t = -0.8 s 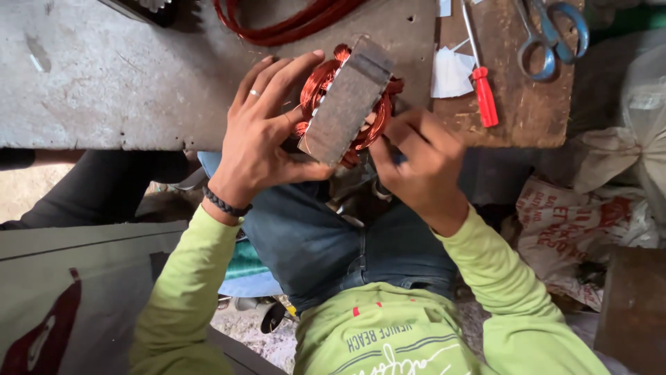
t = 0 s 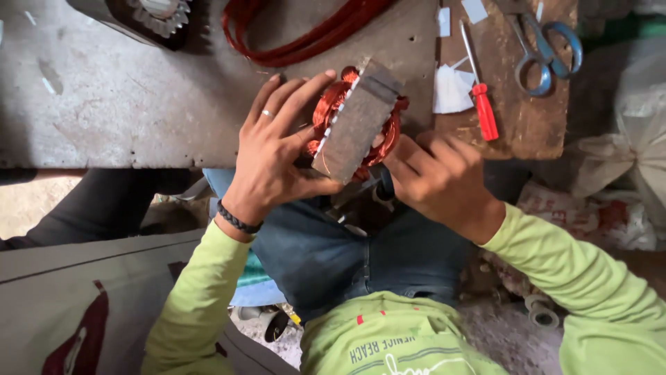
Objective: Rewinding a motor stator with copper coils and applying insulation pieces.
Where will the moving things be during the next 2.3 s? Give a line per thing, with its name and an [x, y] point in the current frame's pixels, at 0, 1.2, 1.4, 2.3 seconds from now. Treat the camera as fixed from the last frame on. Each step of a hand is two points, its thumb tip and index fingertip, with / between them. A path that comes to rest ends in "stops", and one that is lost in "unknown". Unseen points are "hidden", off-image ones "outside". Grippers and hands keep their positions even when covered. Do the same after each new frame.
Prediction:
small white insulation piece: hidden hidden [457, 123] [463, 150]
left hand: [344, 188]/[330, 125] [353, 171]/[344, 107] stops
right hand: [401, 165]/[383, 150] [429, 133]/[447, 96] [435, 156]/[463, 115] [476, 148]/[471, 133]

